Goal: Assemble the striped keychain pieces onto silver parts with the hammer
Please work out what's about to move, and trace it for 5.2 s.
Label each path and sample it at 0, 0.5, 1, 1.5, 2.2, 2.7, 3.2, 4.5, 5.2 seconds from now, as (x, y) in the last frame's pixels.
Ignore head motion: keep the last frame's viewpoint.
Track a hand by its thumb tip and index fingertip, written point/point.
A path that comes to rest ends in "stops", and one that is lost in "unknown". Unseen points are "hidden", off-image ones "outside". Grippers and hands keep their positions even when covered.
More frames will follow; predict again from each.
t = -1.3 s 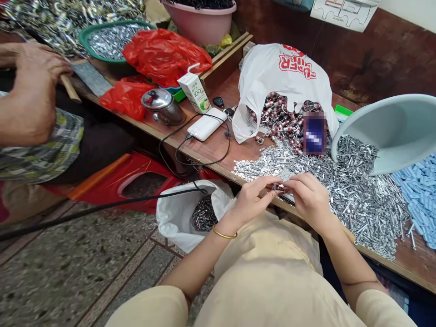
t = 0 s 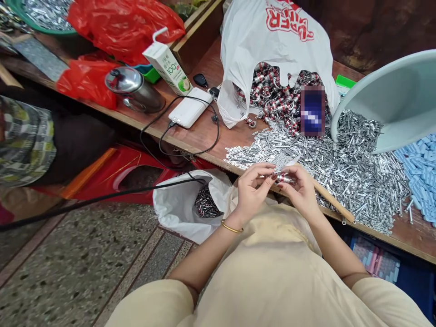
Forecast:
red striped keychain piece: (277, 177) (278, 184) (282, 184) (284, 185) (268, 178) (261, 175) stops
small silver metal part: hidden hidden hidden hidden hidden (345, 171) (311, 169) (262, 167) hidden
left hand: (274, 177)/(275, 176) (272, 182)/(275, 183) (277, 186)/(281, 187) (278, 187)/(284, 188) (265, 177)/(260, 176) (261, 171)/(256, 171) (263, 170)/(257, 170) (257, 170)/(256, 172) (259, 172)/(258, 172)
right hand: (280, 182)/(282, 172) (286, 189)/(283, 179) (288, 189)/(284, 181) (287, 189)/(285, 187) (355, 164)/(347, 163) (346, 171)/(344, 174) (309, 171)/(310, 166) (263, 165)/(261, 168) (261, 165)/(263, 166)

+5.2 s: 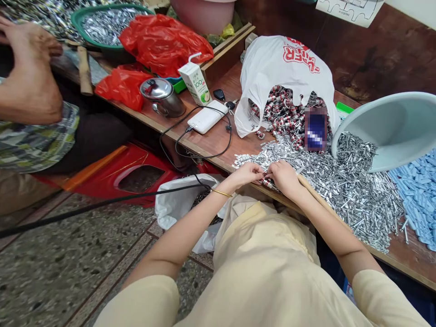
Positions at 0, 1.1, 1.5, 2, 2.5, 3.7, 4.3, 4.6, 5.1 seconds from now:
wooden-handled hammer: (310, 189) (310, 197) (310, 197) (310, 198) (312, 196) (318, 192) stops
red striped keychain piece: (266, 180) (267, 182) (267, 182) (268, 182) (269, 180) (278, 181) (275, 181) (276, 182) (279, 183)
right hand: (267, 173)/(269, 175) (300, 194)/(288, 179) (302, 196)/(289, 180) (301, 196)/(289, 179) (298, 193)/(289, 179) (322, 170)/(319, 172) (280, 175)/(277, 179) (280, 178)/(276, 182) (283, 181)/(280, 179)

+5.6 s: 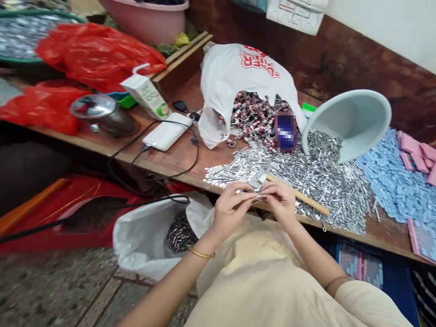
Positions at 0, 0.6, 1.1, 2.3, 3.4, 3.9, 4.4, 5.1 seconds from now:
wooden-handled hammer: (297, 194) (297, 194) (297, 194) (297, 194) (297, 194) (298, 191) (284, 203) (285, 204)
red striped keychain piece: (258, 194) (249, 196) (242, 191) (244, 192) stops
small silver metal part: hidden (300, 172) (301, 171) (246, 187) hidden hidden hidden hidden
left hand: (254, 199)/(260, 198) (246, 191)/(245, 194) (241, 188)/(237, 191) (243, 189)/(240, 191) (243, 188)/(242, 191) (242, 189)/(240, 191) stops
right hand: (262, 194)/(260, 198) (304, 172)/(300, 174) (300, 173)/(297, 171) (249, 190)/(244, 191) (254, 192)/(241, 192) (290, 189)/(289, 188) (280, 199)/(261, 188) (281, 201)/(261, 189)

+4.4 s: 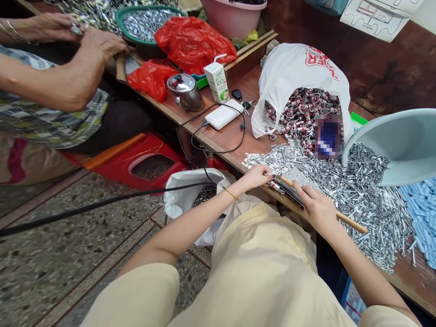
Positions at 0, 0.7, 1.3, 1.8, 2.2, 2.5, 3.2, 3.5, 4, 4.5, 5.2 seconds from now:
wooden-handled hammer: (317, 202) (318, 204) (321, 202) (324, 195) (324, 199) stops
red striped keychain piece: (274, 183) (273, 184) (275, 184) (284, 182) (288, 181) (286, 181) (284, 181) (284, 182) (289, 187) (294, 193) (275, 185)
left hand: (272, 179)/(270, 181) (270, 178)/(271, 182) (275, 177)/(274, 181) (279, 182)/(280, 177) (279, 178)/(288, 177) (282, 179)/(284, 178) (281, 181)/(283, 175) (282, 180)/(284, 180) (285, 186)/(288, 189) (292, 192)/(292, 193) (275, 182)/(271, 182)
right hand: (308, 199)/(292, 182) (308, 200)/(291, 184) (309, 199)/(294, 181) (319, 187)/(313, 177) (339, 180)/(336, 180) (324, 180)/(317, 177) (288, 177)/(283, 180) (288, 179)/(285, 180) (293, 187)/(289, 184) (298, 192)/(296, 193) (340, 178)/(336, 179)

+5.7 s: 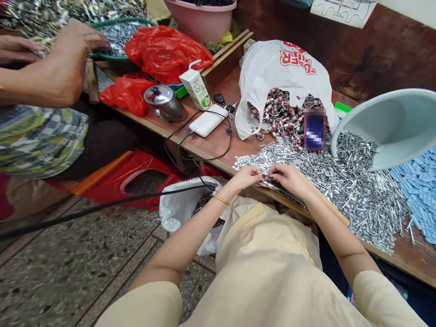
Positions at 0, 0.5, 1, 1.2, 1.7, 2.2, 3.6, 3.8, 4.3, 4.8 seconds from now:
red striped keychain piece: (266, 180) (266, 180) (266, 181) (266, 179) (267, 182) (267, 181) (268, 180) (270, 181) (269, 178) (273, 188)
left hand: (264, 180)/(262, 180) (265, 179)/(262, 180) (266, 179)/(263, 180) (267, 179)/(262, 180) (264, 179)/(262, 181) (263, 179)/(262, 181) (265, 178)/(264, 182) (264, 178)/(266, 178) (263, 173)/(268, 171) (274, 193)/(270, 188)
right hand: (272, 177)/(269, 178) (269, 176)/(265, 178) (270, 176)/(268, 180) (270, 175)/(267, 179) (312, 184)/(314, 184) (303, 195)/(289, 182) (304, 193)/(289, 180) (302, 190)/(292, 179) (338, 175)/(333, 174) (331, 175)/(330, 174)

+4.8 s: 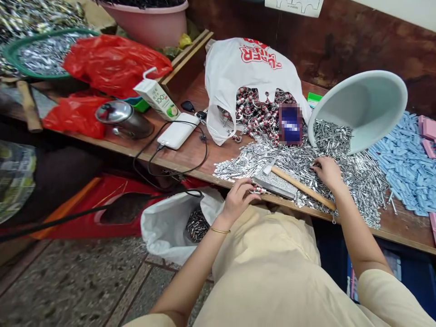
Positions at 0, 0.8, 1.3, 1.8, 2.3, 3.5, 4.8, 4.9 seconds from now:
red striped keychain piece: (258, 190) (212, 211) hidden hidden hidden hidden hidden hidden
red striped keychain piece: (238, 137) (238, 137) (238, 137) (239, 138) (257, 180) (262, 190) (269, 198) (257, 196)
small silver metal part: hidden (320, 163) (323, 163) (324, 172) (262, 179) hidden hidden hidden
left hand: (259, 195)/(255, 191) (208, 210)/(208, 214) (237, 208)/(236, 212) (238, 143)/(239, 140) (261, 185)/(262, 178) (260, 191)/(261, 190) (262, 195)/(265, 194) (256, 192)/(257, 192)
right hand: (314, 166)/(313, 165) (320, 166)/(318, 165) (322, 164)/(321, 162) (322, 174)/(322, 171) (267, 180)/(261, 181) (269, 191)/(263, 189) (295, 180)/(292, 181) (311, 167)/(306, 167)

